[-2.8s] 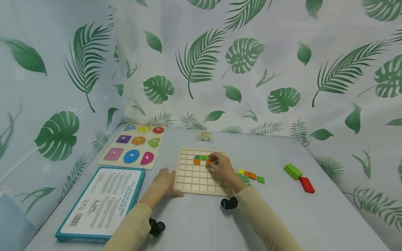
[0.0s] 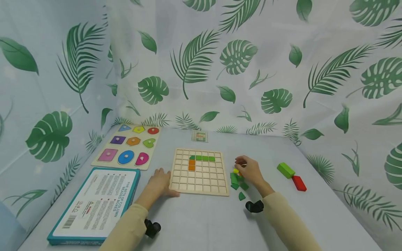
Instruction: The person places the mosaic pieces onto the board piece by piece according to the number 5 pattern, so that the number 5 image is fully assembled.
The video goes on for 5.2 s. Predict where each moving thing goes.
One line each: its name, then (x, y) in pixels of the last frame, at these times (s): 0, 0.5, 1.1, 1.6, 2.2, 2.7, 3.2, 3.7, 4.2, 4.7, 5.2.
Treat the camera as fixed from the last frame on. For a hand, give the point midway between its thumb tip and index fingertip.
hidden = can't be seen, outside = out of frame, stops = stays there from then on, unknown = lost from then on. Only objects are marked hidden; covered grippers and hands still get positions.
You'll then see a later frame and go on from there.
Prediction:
orange square tile: (247, 175) (247, 175) (247, 174) (246, 173) (240, 164) (225, 165) (212, 166) (202, 168) (199, 167) stops
right hand: (242, 162) (251, 165) (254, 173) (253, 172) (246, 163) (231, 162) (218, 164) (209, 165) (205, 165) (207, 164) (221, 161)

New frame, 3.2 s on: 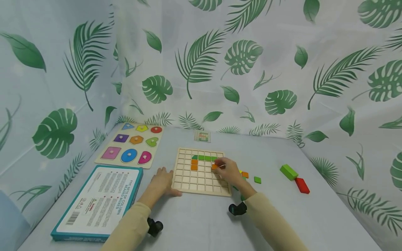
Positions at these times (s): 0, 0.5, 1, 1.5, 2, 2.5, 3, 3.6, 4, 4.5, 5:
orange square tile: (215, 167) (205, 168) (202, 167) stops
orange square tile: (245, 174) (245, 174) (245, 174) (245, 174) (245, 174) (245, 174) (245, 174) (245, 175) (245, 174) (240, 168) (227, 167)
right hand: (221, 164) (212, 165) (208, 165) (209, 164) (224, 161) (243, 161) (254, 165) (252, 172) (252, 170) (248, 165) (234, 164)

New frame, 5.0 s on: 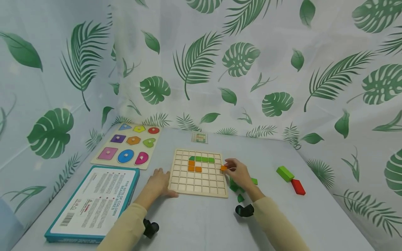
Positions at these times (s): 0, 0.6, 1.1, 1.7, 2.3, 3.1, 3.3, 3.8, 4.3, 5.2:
orange square tile: (224, 168) (211, 168) (206, 169) stops
yellow tile: (235, 173) (235, 173) (235, 173) (235, 173) (235, 173) (231, 169) (231, 168) (230, 167) (217, 167) (211, 170)
right hand: (231, 165) (218, 165) (213, 166) (226, 162) (240, 165) (236, 165) (237, 167) (235, 164) (223, 165) (217, 167)

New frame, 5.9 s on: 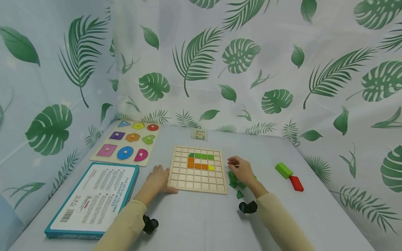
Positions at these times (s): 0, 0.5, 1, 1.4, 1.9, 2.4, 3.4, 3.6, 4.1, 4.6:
green square tile: hidden (238, 177) (238, 177) (238, 176) (235, 171) (223, 171) (211, 173) stops
right hand: (235, 161) (243, 166) (245, 174) (243, 174) (242, 168) (229, 168) (218, 170) (218, 169) (232, 163) (238, 166)

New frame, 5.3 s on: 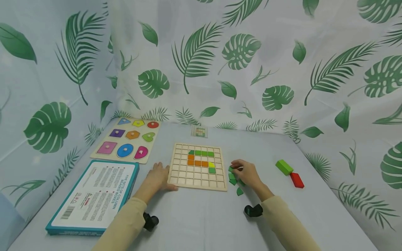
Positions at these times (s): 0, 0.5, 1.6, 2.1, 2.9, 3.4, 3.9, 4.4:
green square tile: (231, 169) (231, 169) (214, 174) stops
right hand: (238, 166) (238, 167) (222, 171) (219, 173) (222, 170) (234, 171) (242, 179) (242, 187)

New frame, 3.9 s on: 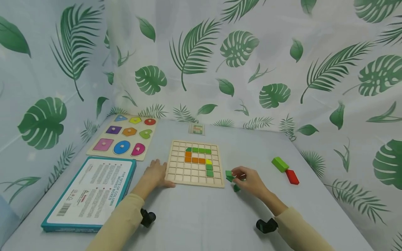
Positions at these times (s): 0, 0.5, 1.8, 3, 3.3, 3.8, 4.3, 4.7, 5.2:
green quarter-circle tile: (236, 188) (236, 187) (226, 181) (210, 179) stops
green square tile: hidden hidden hidden (240, 178) (240, 178) (240, 178) (240, 178) (239, 178) (231, 173)
right hand: (239, 176) (239, 184) (233, 177) (216, 177) (220, 171) (235, 165) (242, 167) (245, 175) (238, 171)

